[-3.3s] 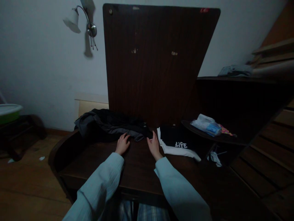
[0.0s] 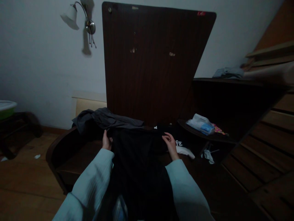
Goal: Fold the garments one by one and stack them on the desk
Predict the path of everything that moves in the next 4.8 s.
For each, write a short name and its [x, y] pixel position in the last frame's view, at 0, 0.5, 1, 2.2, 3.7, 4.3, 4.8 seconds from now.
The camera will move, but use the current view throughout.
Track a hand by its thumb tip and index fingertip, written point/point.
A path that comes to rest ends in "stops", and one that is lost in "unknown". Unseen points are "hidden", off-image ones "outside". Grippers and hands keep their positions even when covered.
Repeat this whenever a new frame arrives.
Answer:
black Nike T-shirt: [140, 169] [140, 169] [141, 172] [140, 179] [141, 184] [140, 182] [140, 181]
left hand: [107, 130]/[113, 128] [113, 136]/[114, 133] [127, 141]/[132, 132] [125, 154]/[127, 155] [123, 151]/[123, 150] unknown
right hand: [163, 137]/[164, 134] [164, 139]/[165, 133] [154, 142]/[154, 134] [151, 158]/[149, 152] [164, 159]/[160, 156] [182, 159]/[184, 159] [156, 148]/[156, 147]

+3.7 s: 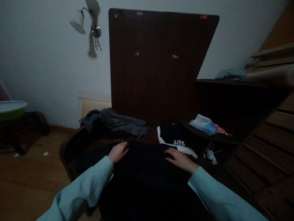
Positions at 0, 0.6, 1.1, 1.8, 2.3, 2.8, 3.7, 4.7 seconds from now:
black Nike T-shirt: [145, 181] [144, 180] [144, 178] [138, 177] [139, 178] [139, 177] [139, 176] [148, 179]
right hand: [167, 158]/[163, 155] [185, 158]/[187, 158] [160, 147]/[159, 147] [130, 155]/[129, 148] [130, 154]/[128, 148] [131, 154]/[128, 148] [126, 150]/[124, 146] [167, 149]/[165, 148]

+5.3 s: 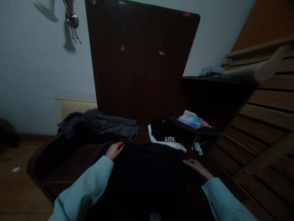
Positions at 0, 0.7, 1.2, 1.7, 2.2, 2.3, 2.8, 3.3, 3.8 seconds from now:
black Nike T-shirt: [145, 180] [141, 180] [136, 182] [137, 180] [140, 181] [137, 181] [135, 183] [136, 169] [133, 172]
left hand: [123, 147]/[124, 148] [123, 147]/[124, 148] [123, 147]/[124, 149] [123, 147]/[124, 148] [112, 138]/[113, 138] [109, 141]/[107, 141] [106, 152]/[106, 149] [108, 136]/[108, 134] [115, 148]/[115, 134]
right hand: [183, 160]/[188, 165] [168, 150]/[168, 151] [157, 175]/[156, 174] [159, 161]/[159, 164] [159, 152]/[162, 154] [160, 152]/[162, 153] [160, 149]/[161, 151] [157, 136]/[157, 132] [148, 151]/[146, 145]

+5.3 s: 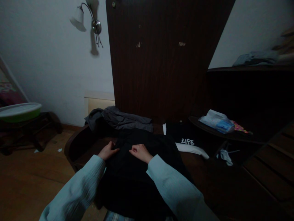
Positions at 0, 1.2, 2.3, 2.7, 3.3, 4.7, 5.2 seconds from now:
black Nike T-shirt: [140, 172] [144, 173] [149, 177] [148, 176] [156, 177] [147, 180] [147, 179]
left hand: [119, 148]/[116, 147] [115, 193]/[124, 180] [145, 186]/[141, 168] [141, 171]/[141, 164] [143, 160]/[146, 151] [149, 146]/[154, 146] [150, 144]/[153, 143]
right hand: [130, 151]/[132, 154] [138, 138]/[138, 139] [139, 137]/[141, 134] [141, 138]/[138, 138] [180, 151]/[182, 151] [171, 194]/[180, 196] [168, 211]/[163, 212]

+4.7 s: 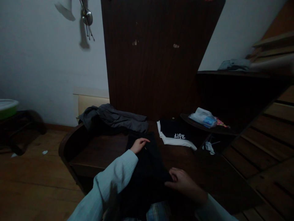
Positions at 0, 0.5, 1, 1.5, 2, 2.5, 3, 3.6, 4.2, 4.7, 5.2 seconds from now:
black Nike T-shirt: [145, 174] [145, 173] [145, 172] [144, 171] [145, 169] [145, 170] [146, 167] [143, 167] [144, 162] [143, 156] [142, 159]
left hand: [146, 142]/[150, 142] [147, 140]/[149, 139] [141, 141]/[143, 134] [141, 150]/[138, 148] [141, 147]/[142, 150] [143, 150]/[144, 144] [145, 150]/[140, 143] [130, 145]/[129, 140] [136, 138]/[135, 139] [140, 127]/[140, 117] [138, 144]/[138, 138]
right hand: [167, 183]/[174, 184] [165, 197]/[161, 199] [147, 153]/[144, 145] [146, 148]/[146, 148] [147, 146]/[146, 146] [147, 146]/[147, 146] [147, 141]/[147, 139] [152, 142]/[157, 137] [156, 141]/[156, 140] [149, 121]/[153, 115] [148, 144]/[151, 137]

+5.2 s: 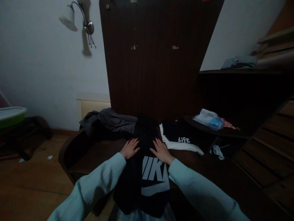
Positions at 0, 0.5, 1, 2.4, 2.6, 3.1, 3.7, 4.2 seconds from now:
left hand: [139, 149]/[140, 142] [138, 152]/[141, 151] [143, 159]/[143, 149] [141, 160]/[141, 151] [143, 153]/[141, 149] [149, 146]/[150, 140] stops
right hand: [151, 149]/[153, 141] [151, 154]/[152, 155] [153, 158]/[157, 161] [164, 149]/[163, 151] [166, 161]/[167, 163] [168, 180]/[168, 183] [169, 177]/[170, 182] [168, 190]/[167, 188]

